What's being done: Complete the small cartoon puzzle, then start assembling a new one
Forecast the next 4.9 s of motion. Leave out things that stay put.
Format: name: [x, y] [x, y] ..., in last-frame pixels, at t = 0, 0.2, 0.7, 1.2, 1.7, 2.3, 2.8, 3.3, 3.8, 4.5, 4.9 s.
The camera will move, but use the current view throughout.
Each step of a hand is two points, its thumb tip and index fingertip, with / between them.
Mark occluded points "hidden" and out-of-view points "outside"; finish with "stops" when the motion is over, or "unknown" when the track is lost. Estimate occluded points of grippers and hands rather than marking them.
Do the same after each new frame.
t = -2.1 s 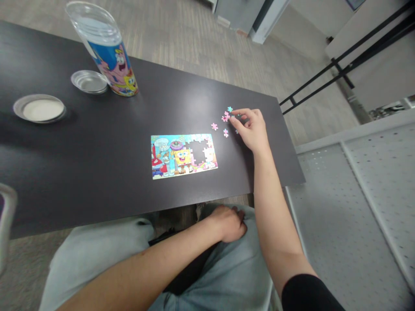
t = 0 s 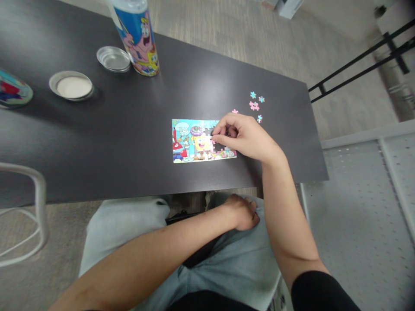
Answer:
lilac jigsaw piece: [245, 121] [245, 121] [245, 121] [245, 121] [245, 121] [247, 121] [214, 128] [212, 128] [212, 130] stops
right hand: [210, 141]/[217, 141] [207, 141]/[221, 141] [204, 140]/[220, 140] [252, 109]/[257, 107] [249, 112]/[254, 109] [236, 127]/[248, 121] [208, 134]/[213, 130] [210, 132]/[214, 131] [214, 130]/[214, 131] [213, 138]/[208, 138] [215, 135]/[209, 135]

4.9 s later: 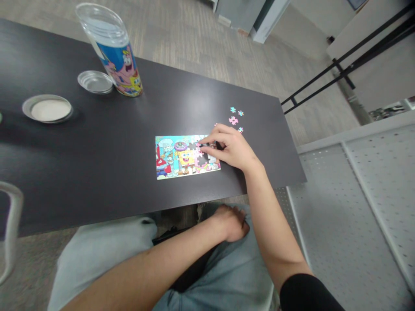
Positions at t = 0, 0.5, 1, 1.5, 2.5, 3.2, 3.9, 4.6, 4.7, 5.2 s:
blue and white jigsaw piece: [241, 130] [241, 130] [241, 130] [241, 130] [203, 150] [210, 140] [211, 142] [212, 146] stops
right hand: [200, 149]/[195, 149] [201, 147]/[192, 142] [200, 146]/[190, 141] [243, 130]/[248, 126] [199, 157]/[200, 148] [204, 149]/[206, 141] [204, 148]/[211, 143] [205, 150]/[215, 146] [205, 150]/[215, 145] [200, 144]/[213, 141]

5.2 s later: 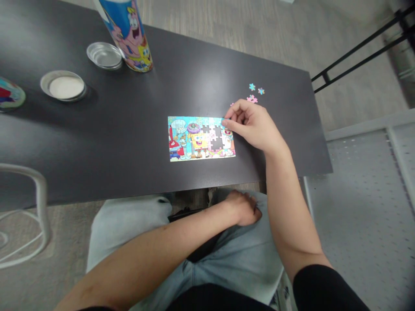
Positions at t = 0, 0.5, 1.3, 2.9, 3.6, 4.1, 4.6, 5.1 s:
teal and purple jigsaw piece: [261, 91] [261, 91] [261, 91] hidden [243, 103] [204, 122] [203, 127] [205, 128]
pink jigsaw piece: [254, 100] [254, 100] [254, 103] [258, 110] stops
right hand: [213, 126]/[227, 122] [250, 99]/[256, 98] [254, 100]/[258, 95] unknown

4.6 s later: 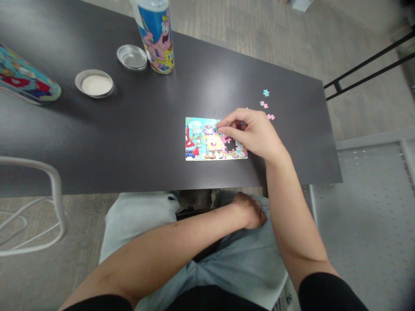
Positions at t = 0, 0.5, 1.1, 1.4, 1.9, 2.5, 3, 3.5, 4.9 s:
pale pink jigsaw piece: [264, 105] [264, 105] [264, 105] [260, 104] [256, 107] [234, 137] [238, 127] [240, 124] [231, 139]
right hand: [216, 131]/[217, 131] [224, 121]/[224, 122] [252, 106]/[262, 106] [255, 107]/[262, 109] [252, 109]/[256, 108] [227, 139]/[232, 135] [232, 131]/[237, 129] [235, 132]/[234, 127] [226, 144]/[231, 139]

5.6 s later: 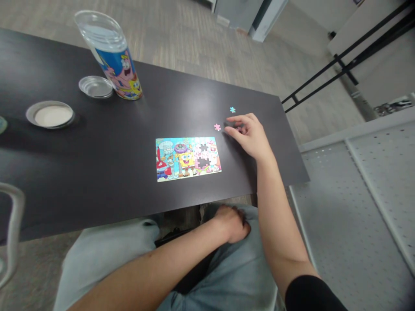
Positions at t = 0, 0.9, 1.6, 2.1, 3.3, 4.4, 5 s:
pink jigsaw piece: [217, 127] [217, 135] [205, 156] [207, 163] stops
pink jigsaw piece: [237, 131] [237, 131] [237, 131] [237, 131] [237, 131] [221, 136] [204, 152]
right hand: [223, 130]/[225, 123] [212, 138]/[219, 135] [205, 159]/[206, 152] [204, 165]/[206, 161] [241, 131]/[245, 125] [214, 142]/[217, 134] [202, 163]/[207, 154]

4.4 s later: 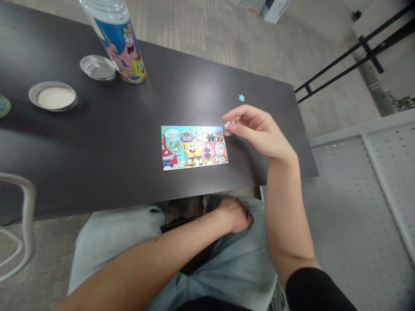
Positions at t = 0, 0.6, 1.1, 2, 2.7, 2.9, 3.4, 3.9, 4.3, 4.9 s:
pink jigsaw piece: [230, 124] [210, 142] [208, 153] stops
turquoise jigsaw piece: [242, 98] [242, 98] [242, 98] [242, 98] [238, 105] [236, 109] [237, 115] [236, 120] [210, 135] [208, 136]
right hand: [222, 130]/[225, 123] [208, 152]/[213, 143] [202, 157]/[205, 152] [212, 132]/[215, 127] [234, 107]/[238, 107] [231, 112]/[238, 112] [235, 118]/[239, 117] [227, 124]/[235, 119] [204, 139]/[217, 132] [201, 139]/[211, 131]

